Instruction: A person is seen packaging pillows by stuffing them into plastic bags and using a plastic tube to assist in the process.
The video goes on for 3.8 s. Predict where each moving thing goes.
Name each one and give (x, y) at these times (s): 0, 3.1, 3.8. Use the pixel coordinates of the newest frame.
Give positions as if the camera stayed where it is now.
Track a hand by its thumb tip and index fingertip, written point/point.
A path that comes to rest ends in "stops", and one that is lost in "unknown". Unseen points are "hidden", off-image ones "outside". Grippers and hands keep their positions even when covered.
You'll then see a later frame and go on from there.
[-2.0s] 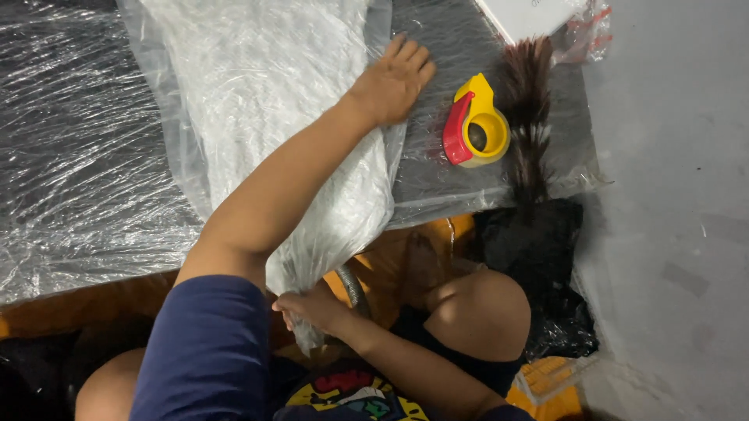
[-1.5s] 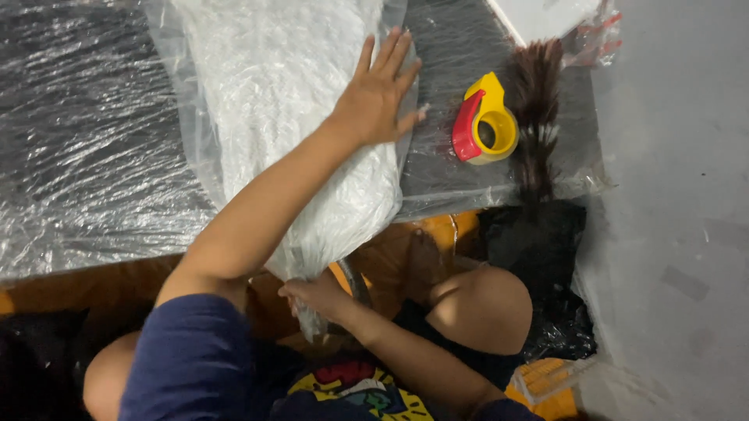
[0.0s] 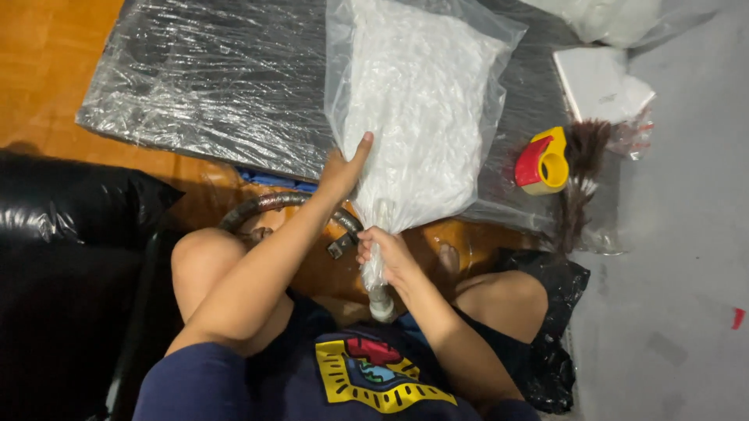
white pillow in clear plastic bag: (415, 111) (395, 96) (379, 104)
curved gray hose with plastic tube: (293, 200) (408, 257) (396, 264)
left hand: (373, 135)/(349, 153) (488, 110)/(484, 90) unknown
right hand: (359, 235)/(369, 237) (345, 243)/(343, 250) (335, 258)/(332, 262)

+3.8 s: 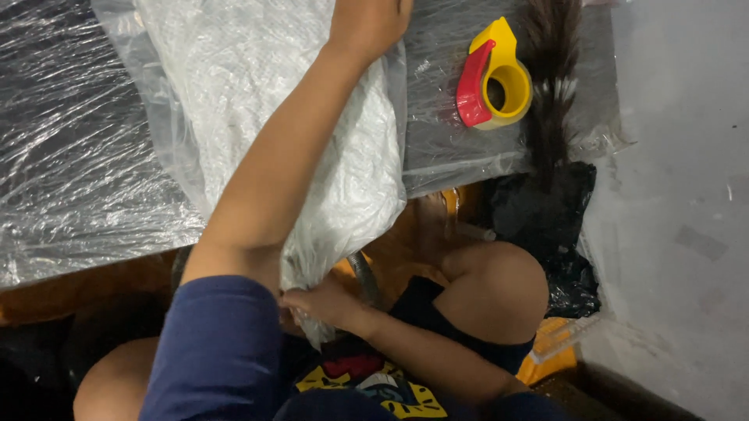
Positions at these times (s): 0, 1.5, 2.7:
white pillow in clear plastic bag: (269, 94) (284, 116) (302, 140)
curved gray hose with plastic tube: (364, 278) (182, 271) (204, 248)
right hand: (293, 303)/(291, 308) (289, 280)/(303, 279) (296, 280)/(303, 278)

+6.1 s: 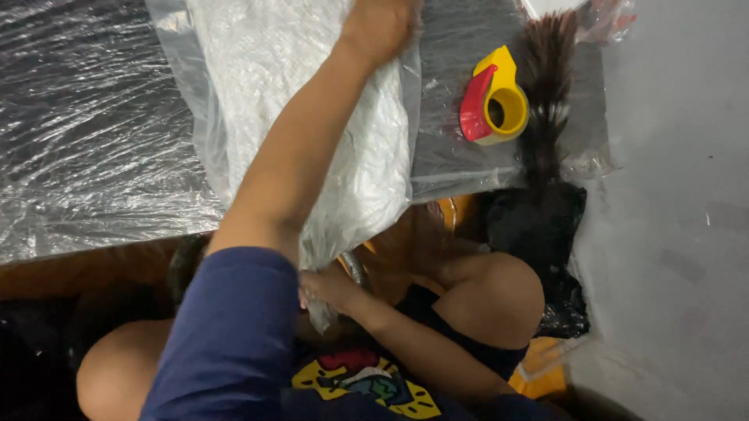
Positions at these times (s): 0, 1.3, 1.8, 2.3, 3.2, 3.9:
white pillow in clear plastic bag: (293, 82) (297, 103) (301, 96) (317, 104) (306, 115) (303, 112)
curved gray hose with plastic tube: (353, 269) (355, 270) (356, 269) (346, 263) (229, 248) (232, 242)
right hand: (295, 274)/(301, 278) (289, 283)/(294, 288) (289, 278)/(293, 293) (293, 275)/(292, 280) (299, 274)/(301, 272) (303, 274)/(305, 277)

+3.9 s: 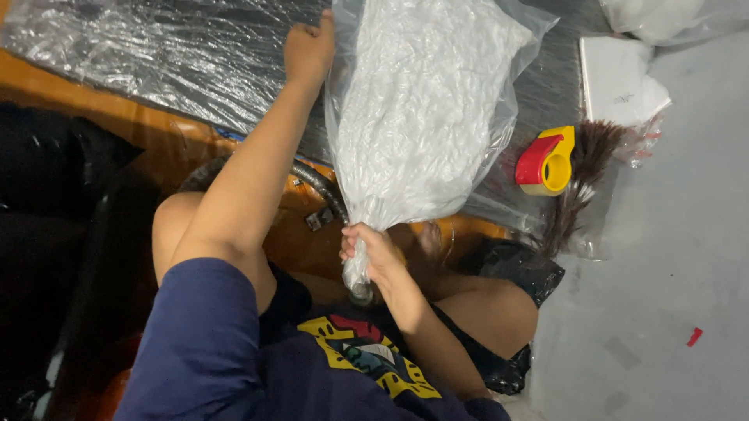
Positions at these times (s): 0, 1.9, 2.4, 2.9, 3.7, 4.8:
white pillow in clear plastic bag: (424, 99) (429, 104) (444, 123) (437, 128) (441, 104) (442, 89)
curved gray hose with plastic tube: (304, 174) hidden hidden (289, 162) (295, 162) (290, 157)

